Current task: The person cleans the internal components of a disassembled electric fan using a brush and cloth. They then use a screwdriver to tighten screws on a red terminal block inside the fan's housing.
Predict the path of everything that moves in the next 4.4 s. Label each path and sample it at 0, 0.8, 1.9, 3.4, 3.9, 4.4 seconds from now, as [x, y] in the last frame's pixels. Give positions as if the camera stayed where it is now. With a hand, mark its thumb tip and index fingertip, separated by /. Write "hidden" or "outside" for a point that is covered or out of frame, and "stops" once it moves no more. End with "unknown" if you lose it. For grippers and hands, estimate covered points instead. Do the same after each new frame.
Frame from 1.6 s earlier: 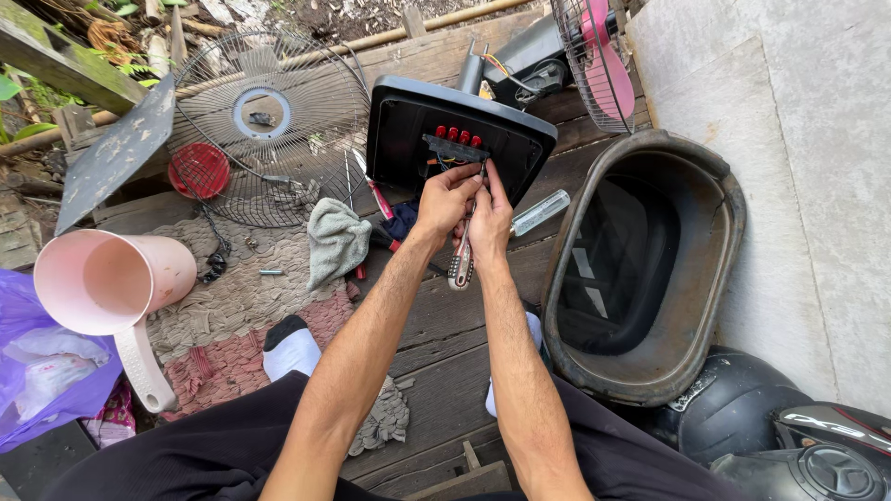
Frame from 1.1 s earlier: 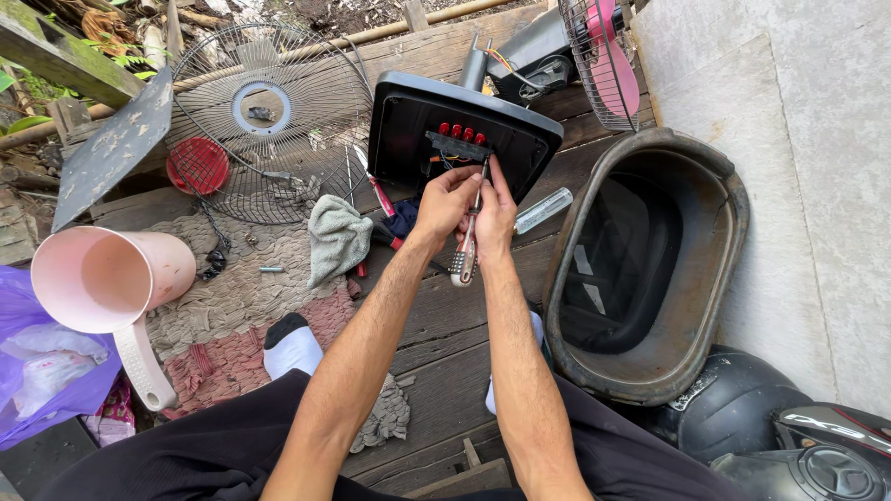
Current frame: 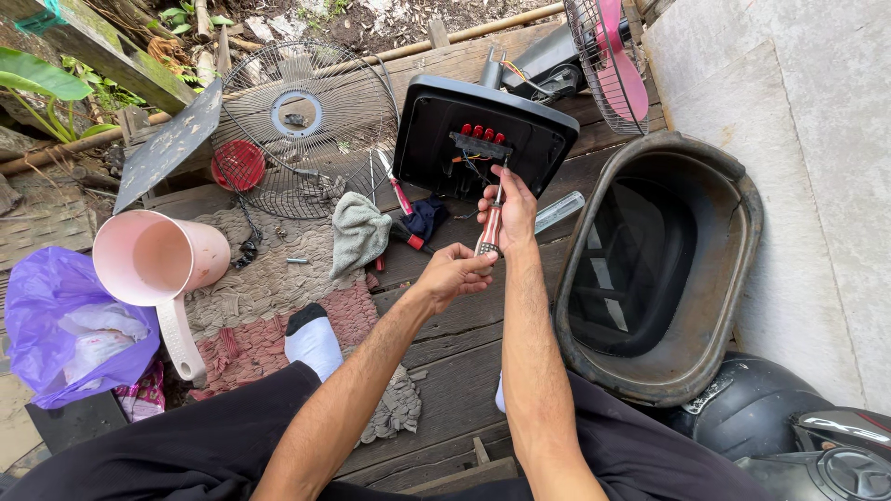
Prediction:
left hand: [492, 255]/[478, 260] [480, 246]/[488, 255] [477, 245]/[494, 253] [495, 252]/[487, 248] [484, 245]/[498, 255] [498, 257]/[474, 249]

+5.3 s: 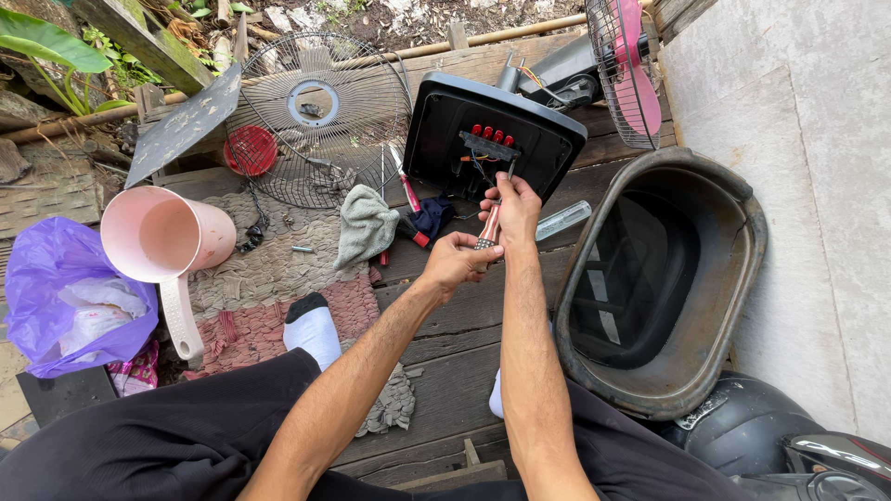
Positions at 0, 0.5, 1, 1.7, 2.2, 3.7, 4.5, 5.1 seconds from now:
screwdriver with stars-and-stripes handle: [491, 223] [496, 228] [493, 222] [498, 226] [490, 222] [493, 226] [496, 220] [489, 245]
left hand: [500, 250]/[482, 245] [479, 237]/[498, 251] [497, 247]/[481, 249] [488, 239]/[495, 254] [499, 244]/[477, 249] [499, 125]/[533, 79] [504, 166]/[526, 94] [470, 142]/[488, 99]
right hand: [505, 174]/[497, 176] [512, 173]/[495, 170] [513, 172]/[493, 175] [514, 171]/[492, 174] [506, 172]/[489, 179] [500, 179]/[490, 178] [511, 175]/[491, 173] [490, 210]/[480, 214]

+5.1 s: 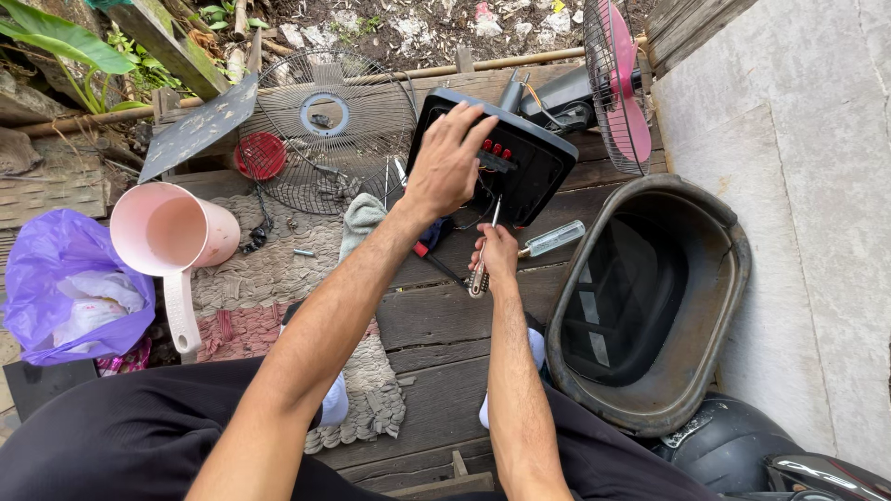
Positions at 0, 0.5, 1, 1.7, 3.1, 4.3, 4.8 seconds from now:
screwdriver with stars-and-stripes handle: [484, 257] [493, 259] [491, 255] [496, 274] stops
dark blue cloth: [433, 232] [433, 232] [433, 232] [426, 233] [444, 215] [452, 253] [438, 299]
bundle of thin fan wires: hidden [473, 181] [455, 177] [440, 196] [463, 185] [462, 197] [454, 192]
left hand: [470, 157]/[488, 118] [479, 200]/[463, 194] [449, 189]/[448, 209] [423, 217]/[420, 223] [465, 189]/[461, 202] [466, 210]/[471, 218] [455, 204]/[458, 208]
right hand: [486, 224]/[476, 228] [475, 250]/[481, 240] [476, 254]/[479, 240] [444, 234]/[444, 230] [459, 210]/[445, 219] [458, 237]/[446, 249] [444, 281]/[442, 299]

